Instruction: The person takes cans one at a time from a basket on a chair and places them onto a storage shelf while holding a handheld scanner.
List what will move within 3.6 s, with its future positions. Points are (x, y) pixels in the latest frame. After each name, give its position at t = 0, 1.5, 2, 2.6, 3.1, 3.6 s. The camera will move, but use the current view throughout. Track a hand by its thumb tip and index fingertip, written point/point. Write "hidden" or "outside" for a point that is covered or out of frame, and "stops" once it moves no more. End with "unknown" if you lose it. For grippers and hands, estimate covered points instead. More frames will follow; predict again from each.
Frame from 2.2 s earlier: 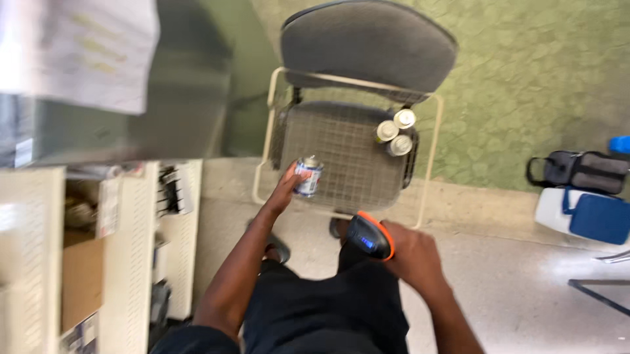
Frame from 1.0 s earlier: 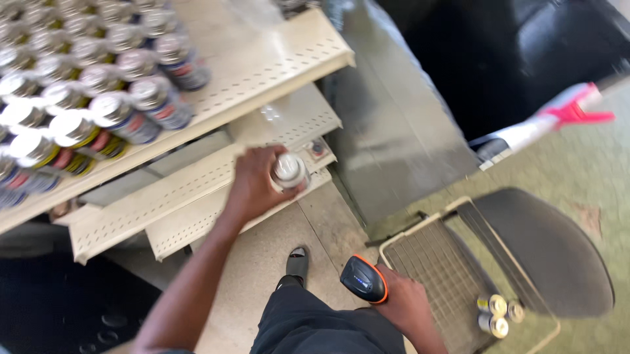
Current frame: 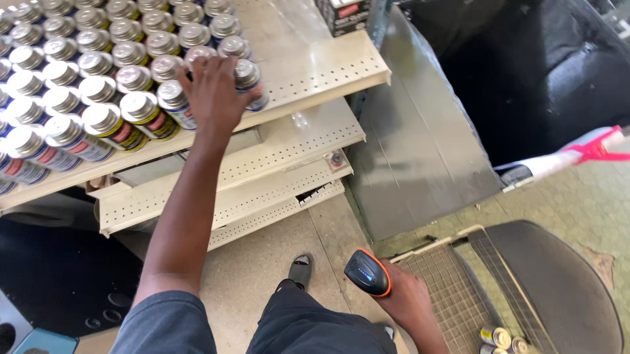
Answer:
black and orange handheld scanner: (368, 272) outside outside outside outside outside
small metal can with blue label: (495, 337) (495, 337) (496, 333) (467, 317) (460, 316) (452, 313)
left hand: (261, 91)/(233, 59) (461, 336)/(472, 328) (483, 341)/(498, 323) (463, 311)/(469, 310) (455, 310)/(462, 311) (447, 303)/(455, 305)
right hand: (372, 287)/(377, 276) outside outside outside outside outside

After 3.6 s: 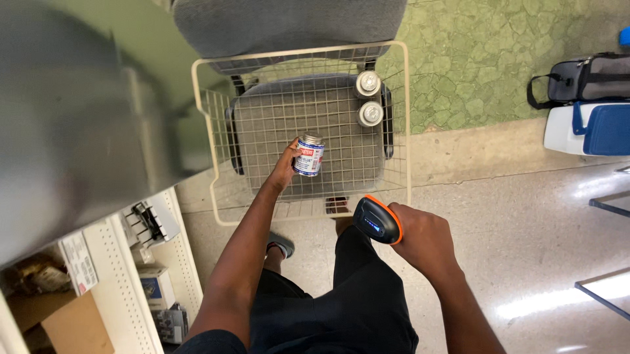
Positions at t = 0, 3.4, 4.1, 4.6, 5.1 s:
black and orange handheld scanner: (378, 220) hidden (259, 339) (401, 271) (410, 259)
small metal can with blue label: (309, 156) outside hidden hidden hidden
left hand: (299, 156)/(307, 140) outside outside (323, 186)/(327, 172) (369, 138)/(352, 119)

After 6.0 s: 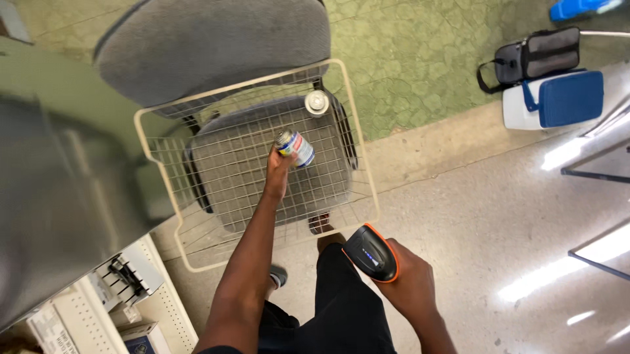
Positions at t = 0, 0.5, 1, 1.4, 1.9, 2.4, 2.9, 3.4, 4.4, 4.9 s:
black and orange handheld scanner: (371, 253) (350, 253) (345, 257) (340, 268) (258, 310) outside outside outside outside (308, 313)
small metal can with blue label: (296, 149) (273, 188) (270, 191) (255, 212) outside hidden outside outside hidden hidden
left hand: (296, 154)/(291, 141) (269, 186)/(277, 175) (266, 186)/(275, 174) (259, 213)/(266, 190) outside/(68, 345) outside outside outside unknown
right hand: (373, 271)/(377, 256) (363, 267)/(366, 264) (357, 266)/(363, 269) (338, 282)/(348, 270) (263, 334)/(268, 302) outside/(189, 350) outside outside outside (308, 335)/(317, 314)

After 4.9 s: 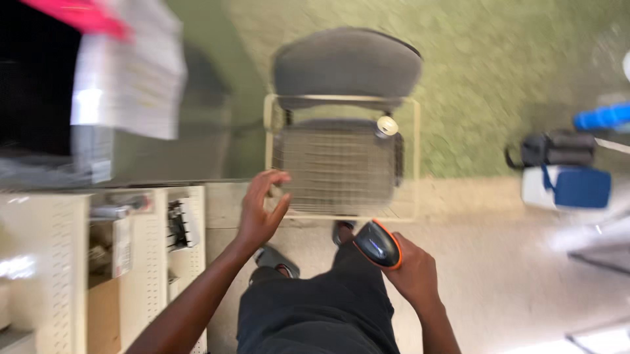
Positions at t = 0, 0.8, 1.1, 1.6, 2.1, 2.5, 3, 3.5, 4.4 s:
black and orange handheld scanner: (378, 245) (405, 225) (411, 216) (412, 203) (403, 199) (398, 199) (391, 205) (370, 222) (301, 252)
small metal can with blue label: (386, 128) (386, 128) (383, 120) (363, 136) (353, 153) (348, 153) (336, 154) (298, 170) (147, 267)
left hand: (289, 195)/(289, 183) (383, 140)/(365, 123) (385, 133)/(371, 121) (349, 142)/(355, 136) (346, 159)/(343, 149) (338, 158)/(341, 150) (329, 156)/(334, 148) (296, 170)/(306, 160) (197, 257)/(178, 222)
right hand: (375, 260)/(384, 248) (402, 234)/(409, 229) (408, 225)/(413, 221) (419, 214)/(421, 208) (414, 208)/(417, 204) (409, 208)/(411, 204) (405, 212)/(408, 213) (380, 232)/(389, 231) (304, 273)/(309, 248)

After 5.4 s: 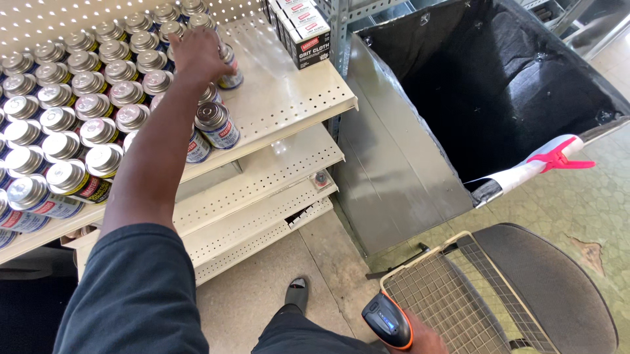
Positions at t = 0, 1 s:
black and orange handheld scanner: (388, 321) (370, 336)
small metal can with blue label: (227, 67) (219, 45)
right hand: (380, 335)/(391, 312) outside/(366, 319)

